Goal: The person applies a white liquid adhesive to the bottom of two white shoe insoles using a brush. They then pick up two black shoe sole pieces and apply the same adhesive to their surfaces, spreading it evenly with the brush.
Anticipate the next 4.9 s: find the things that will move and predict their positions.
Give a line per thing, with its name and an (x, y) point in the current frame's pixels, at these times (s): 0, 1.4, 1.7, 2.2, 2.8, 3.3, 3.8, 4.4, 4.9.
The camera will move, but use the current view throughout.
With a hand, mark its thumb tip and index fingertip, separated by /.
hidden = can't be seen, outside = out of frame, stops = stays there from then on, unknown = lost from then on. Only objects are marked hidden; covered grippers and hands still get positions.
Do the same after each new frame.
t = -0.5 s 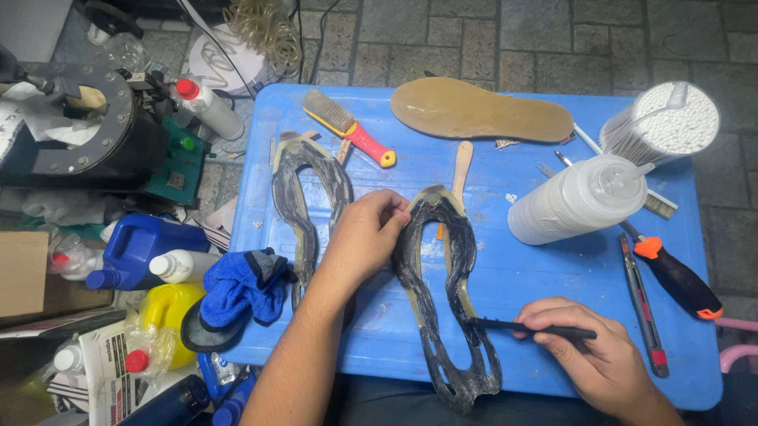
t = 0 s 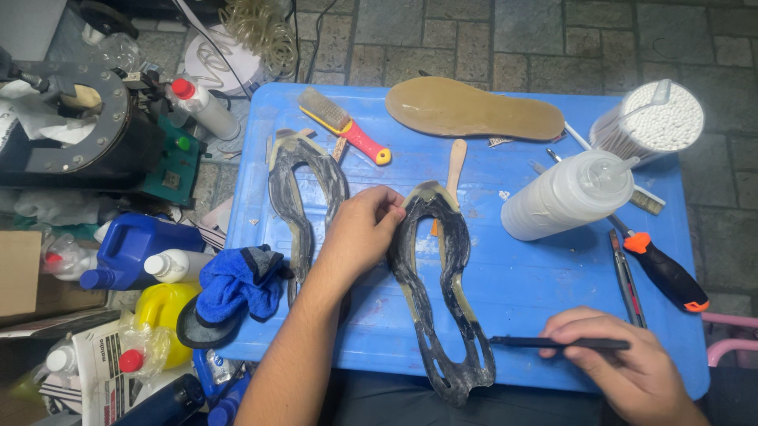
black cut-out shoe sole piece: (442, 292) (412, 240) stops
black glue brush: (557, 342) (580, 312) (596, 320) (578, 306) (583, 309) (597, 326) (581, 328) (570, 328) (573, 329)
white squeeze bottle of adhesive: (567, 195) (582, 235) (579, 254) (558, 239) (561, 243) (569, 265) (557, 270) (557, 260) (554, 269)
left hand: (402, 211)/(398, 204) (391, 199)/(380, 165) stops
right hand: (576, 350)/(561, 334) (630, 239)/(587, 228) (585, 267)/(582, 254) (555, 251)/(562, 236) (555, 255)/(562, 242) (565, 278)/(576, 257) (558, 279)/(561, 264) (593, 254)/(564, 250) (560, 274)/(557, 263)

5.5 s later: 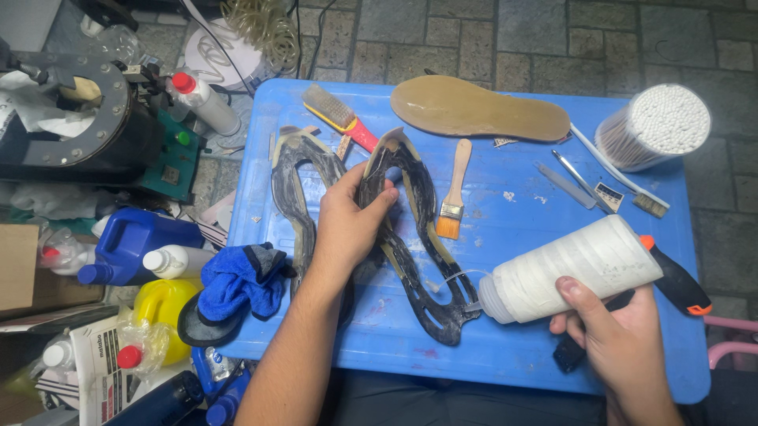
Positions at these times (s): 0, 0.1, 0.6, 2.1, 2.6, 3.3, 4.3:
black glue brush: (586, 331) (583, 332) (573, 338) (550, 320) (534, 291) (532, 306) (534, 309)
white squeeze bottle of adhesive: (568, 270) (565, 269) (556, 266) (605, 223) stops
right hand: (565, 280)/(577, 262) (564, 278)/(570, 263) (596, 259)/(564, 261) (606, 284)/(553, 283) (522, 300)/(532, 277) (517, 304)/(523, 289) (518, 315)/(525, 298)

